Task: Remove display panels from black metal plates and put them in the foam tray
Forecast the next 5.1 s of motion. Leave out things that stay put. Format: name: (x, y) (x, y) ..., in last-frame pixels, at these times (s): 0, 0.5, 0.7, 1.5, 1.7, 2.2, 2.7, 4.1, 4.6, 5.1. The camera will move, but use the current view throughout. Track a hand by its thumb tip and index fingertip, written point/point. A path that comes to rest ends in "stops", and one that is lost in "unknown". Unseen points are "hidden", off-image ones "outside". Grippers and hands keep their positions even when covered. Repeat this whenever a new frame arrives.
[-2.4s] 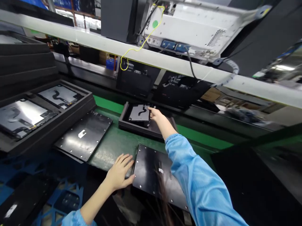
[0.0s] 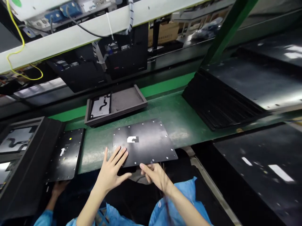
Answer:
black metal plate with torn white label: (143, 144) (144, 140) (142, 142) (142, 142) (140, 141) (138, 140) (136, 139) (137, 134) (136, 139) (136, 145)
thin metal pry tool: (152, 166) (166, 166) (167, 164) (169, 159) (168, 158) (168, 156) (167, 153) hidden hidden hidden
left hand: (127, 170)/(128, 152) (144, 130)/(139, 122) (151, 126)/(145, 119) (150, 127)/(145, 119) (154, 144)/(151, 126) (143, 155)/(149, 149) (136, 153)/(146, 148) (140, 137)/(138, 139) (143, 150)/(147, 145) (132, 154)/(131, 143)
right hand: (140, 163)/(141, 175) (166, 167)/(164, 173) (168, 163)/(162, 168) (166, 160)/(165, 164) (167, 159)/(165, 162) (168, 158)/(166, 159) (168, 156)/(167, 156) (146, 149)/(137, 148) unknown

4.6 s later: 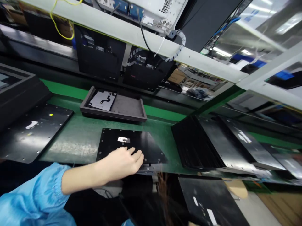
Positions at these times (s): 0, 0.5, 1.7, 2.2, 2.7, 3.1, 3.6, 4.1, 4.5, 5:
black metal plate with torn white label: (131, 146) (127, 152) (124, 153) (130, 151) (130, 151) (130, 151) (130, 151) (130, 151) hidden hidden
black metal plate with yellow sticker: (33, 131) (33, 131) (33, 131) (33, 131) (36, 131) (37, 168) (35, 180) (127, 161) (133, 150) (125, 152)
thin metal pry tool: hidden hidden (136, 112) (149, 124) hidden hidden hidden (134, 192) (138, 187) (143, 182)
left hand: (135, 159)/(140, 156) (119, 159)/(123, 148) (98, 146)/(102, 143) (90, 149)/(94, 141) (35, 163)/(37, 143) (32, 216)/(41, 186) (46, 225)/(46, 224) (83, 169)/(109, 167) (107, 174)/(122, 155) (143, 136)/(138, 129)

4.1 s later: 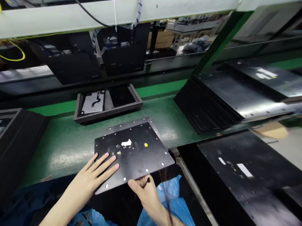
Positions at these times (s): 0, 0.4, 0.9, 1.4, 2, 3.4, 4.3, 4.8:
black metal plate with yellow sticker: (132, 154) (136, 141) (131, 145) (131, 144) (132, 143) (133, 135) (131, 135) (132, 143)
thin metal pry tool: (148, 180) (152, 174) (156, 166) (160, 160) hidden hidden hidden hidden
left hand: (96, 175)/(118, 165) (120, 171)/(127, 150) (143, 123)/(137, 118) (142, 123)/(137, 119) (148, 139)/(146, 125) (132, 151)/(147, 142) (133, 153)/(150, 144) (139, 168)/(145, 159)
right hand: (129, 179)/(130, 178) (136, 177)/(137, 183) (159, 161)/(153, 166) (160, 160)/(154, 166) (160, 159)/(157, 166) (136, 158)/(136, 145) unknown

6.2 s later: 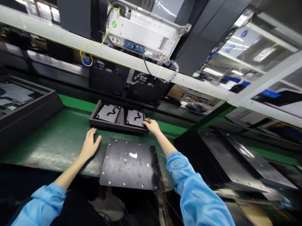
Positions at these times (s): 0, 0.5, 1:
left hand: (100, 137)/(97, 131) (93, 124)/(88, 122) (95, 124)/(91, 121)

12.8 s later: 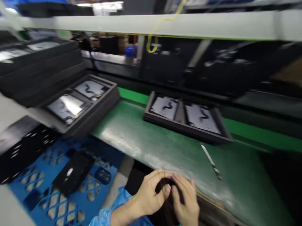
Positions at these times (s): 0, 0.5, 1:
left hand: (169, 187)/(173, 175) (68, 154)/(67, 150) (85, 178)/(74, 173)
right hand: (172, 189)/(174, 177) (141, 154)/(143, 144) (139, 154)/(141, 142)

